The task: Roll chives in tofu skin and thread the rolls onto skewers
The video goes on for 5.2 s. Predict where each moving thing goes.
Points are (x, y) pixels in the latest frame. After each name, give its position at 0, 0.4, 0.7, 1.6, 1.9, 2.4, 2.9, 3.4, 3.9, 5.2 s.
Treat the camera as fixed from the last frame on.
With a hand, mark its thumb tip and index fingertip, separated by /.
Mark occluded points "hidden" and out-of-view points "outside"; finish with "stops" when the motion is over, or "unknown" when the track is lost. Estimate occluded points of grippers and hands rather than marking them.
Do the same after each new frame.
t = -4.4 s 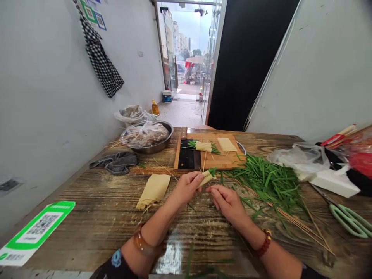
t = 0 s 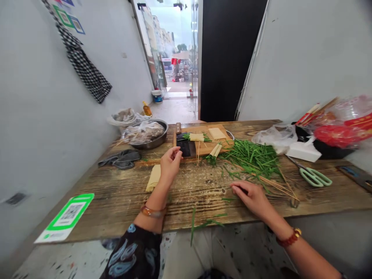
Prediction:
tofu skin sheet: (154, 177) (154, 177) (165, 174) (134, 175) (149, 187) (167, 182) (204, 179) (204, 181) (203, 182) (200, 186)
small bunch of chives: hidden hidden hidden hidden hidden hidden hidden hidden (264, 143) (258, 138)
left hand: (181, 152)/(179, 148) (154, 177)/(155, 173) (163, 185)/(164, 178) (125, 172)/(127, 172) (139, 183)/(141, 182) (169, 178)/(172, 172) (211, 198)/(213, 190) (210, 199)/(213, 191) (209, 200)/(213, 193) (208, 201)/(210, 198)
right hand: (234, 187)/(229, 186) (232, 196)/(228, 194) (233, 195)/(228, 194) (186, 278)/(175, 235) (201, 195)/(198, 179) (210, 193)/(206, 179) (255, 172)/(250, 169) (261, 162)/(264, 162) (268, 144)/(268, 145) (256, 136)/(257, 141)

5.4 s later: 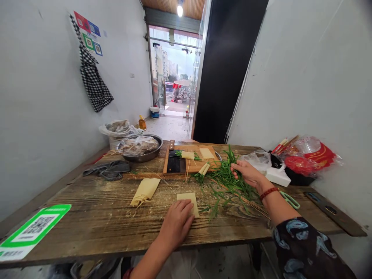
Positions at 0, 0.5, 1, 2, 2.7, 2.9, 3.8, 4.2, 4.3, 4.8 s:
tofu skin sheet: (188, 204) (190, 211) stops
small bunch of chives: (232, 164) (212, 192) (200, 179) (196, 177) (206, 180) (204, 181) (201, 183) (196, 184) (197, 184) (193, 206)
left hand: (192, 216)/(195, 208) (205, 191)/(211, 176) (192, 180)/(190, 183) (196, 164)/(195, 169) (209, 183)/(204, 189) (205, 186)/(200, 194) (201, 186)/(196, 195) (201, 187)/(195, 193) (200, 192)/(196, 196) (201, 212)/(196, 209)
right hand: (229, 165)/(233, 170) (198, 187)/(200, 190) (210, 177)/(206, 178) (197, 190)/(194, 196) (204, 189)/(205, 194) (210, 185)/(209, 187) (203, 187)/(200, 190) (204, 192)/(196, 184) (207, 191)/(199, 181) (200, 207)/(189, 197)

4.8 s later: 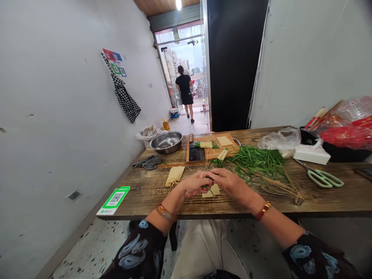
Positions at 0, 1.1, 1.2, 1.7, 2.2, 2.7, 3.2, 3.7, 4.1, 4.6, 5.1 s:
tofu skin sheet: (212, 191) (208, 183) stops
small bunch of chives: (209, 181) (205, 189) (206, 189) (208, 189) (211, 189) (211, 192) (209, 190) (209, 190) hidden hidden hidden
left hand: (216, 184)/(213, 183) (201, 183)/(204, 181) (203, 183)/(205, 180) (208, 188)/(210, 190) (209, 191)/(211, 196) (209, 196)/(210, 199) (206, 192)/(208, 196) (208, 192)/(208, 194) stops
right hand: (216, 181)/(206, 174) (213, 187)/(210, 188) (213, 187)/(209, 188) (212, 188)/(208, 187) (215, 190)/(211, 189) (216, 191)/(211, 192) (212, 192)/(212, 193) stops

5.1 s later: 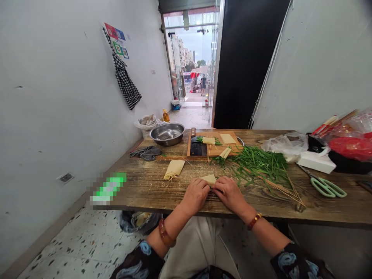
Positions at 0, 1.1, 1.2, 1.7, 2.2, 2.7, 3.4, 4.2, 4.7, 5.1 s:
right hand: (213, 189)/(212, 190) (221, 181)/(211, 182) (221, 183)/(211, 183) (214, 198)/(212, 193) (248, 170)/(246, 170) (241, 165)/(241, 168) (214, 189)/(215, 193) (214, 190)/(213, 193) (214, 189)/(213, 192) (215, 190)/(212, 187)

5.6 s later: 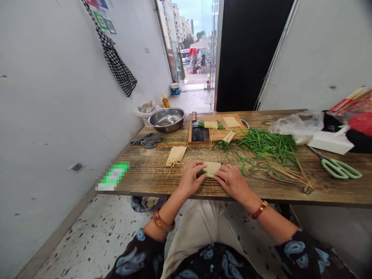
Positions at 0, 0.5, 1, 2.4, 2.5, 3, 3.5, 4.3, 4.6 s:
left hand: (206, 174)/(208, 169) (208, 179)/(211, 178) (208, 176)/(210, 179) (208, 179)/(208, 178) (207, 178)/(209, 177) (207, 173)/(208, 175) stops

